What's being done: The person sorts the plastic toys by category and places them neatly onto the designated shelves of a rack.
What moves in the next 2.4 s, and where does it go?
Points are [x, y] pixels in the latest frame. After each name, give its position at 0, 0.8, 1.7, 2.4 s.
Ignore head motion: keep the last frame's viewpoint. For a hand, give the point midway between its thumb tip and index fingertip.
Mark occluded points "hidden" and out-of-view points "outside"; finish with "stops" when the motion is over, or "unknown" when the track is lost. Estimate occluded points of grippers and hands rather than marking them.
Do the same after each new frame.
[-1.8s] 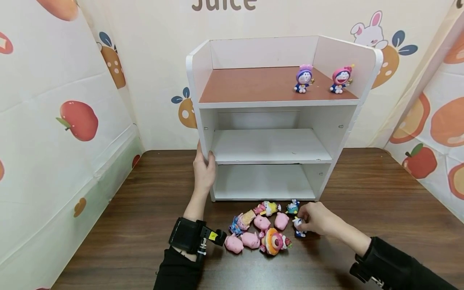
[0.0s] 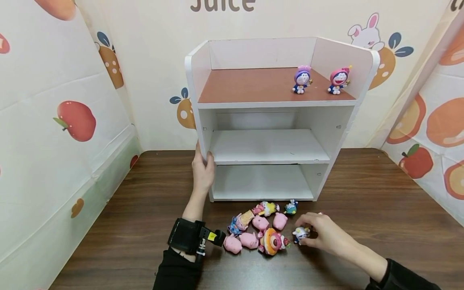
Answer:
Doraemon figure with white horned hat: [301, 235] [296, 209] [267, 135] [265, 76]
right hand: [299, 237] [295, 211] [264, 135] [261, 72]

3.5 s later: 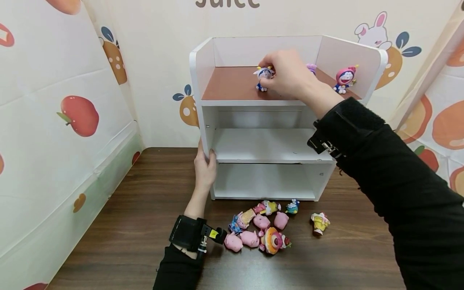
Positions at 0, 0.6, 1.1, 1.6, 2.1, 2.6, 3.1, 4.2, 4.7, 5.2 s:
right hand: [261, 73] [270, 61] [269, 82] [275, 157] [283, 189] [292, 206] [292, 213] [293, 216] [296, 215] [296, 213]

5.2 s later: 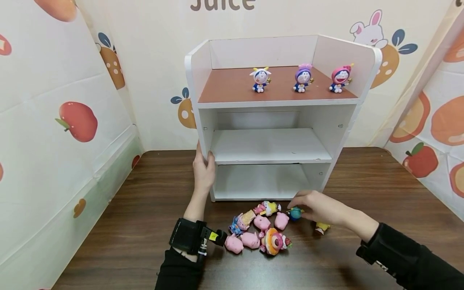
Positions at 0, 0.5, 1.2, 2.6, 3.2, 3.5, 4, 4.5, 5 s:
Doraemon figure with teal hat: [295, 213] [295, 212] [294, 212] [298, 207] [294, 190] [286, 178] [258, 148] [238, 102] [223, 80]
right hand: [296, 214] [295, 213] [298, 212] [295, 209] [289, 194] [280, 181] [253, 151] [232, 100] [218, 77]

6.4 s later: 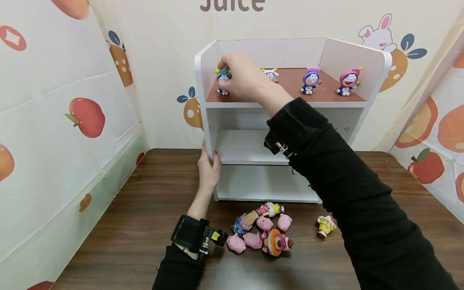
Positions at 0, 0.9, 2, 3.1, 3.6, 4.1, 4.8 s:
right hand: [218, 74] [252, 60] [365, 131] [343, 146] stops

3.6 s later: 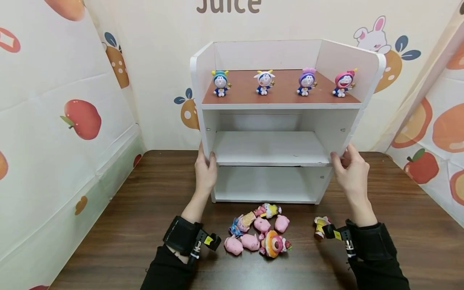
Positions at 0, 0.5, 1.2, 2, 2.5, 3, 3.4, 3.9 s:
pink pig toy: [233, 246] [233, 246] [233, 246] [234, 245] [235, 245] [231, 234] [232, 235] [230, 238]
left hand: [208, 144] [207, 154] [226, 195] [236, 245] [236, 249] [230, 240] [229, 243] [234, 241]

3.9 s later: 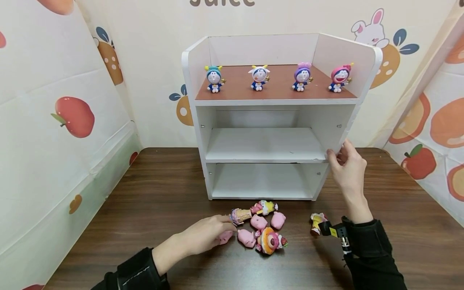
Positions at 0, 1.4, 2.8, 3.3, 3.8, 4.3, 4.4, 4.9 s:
pink pig toy: [225, 236] [230, 213] [220, 151] [219, 149] [218, 147] stops
left hand: [230, 239] [230, 217] [217, 152] [221, 147] [224, 141] [244, 184] [246, 194] [248, 228]

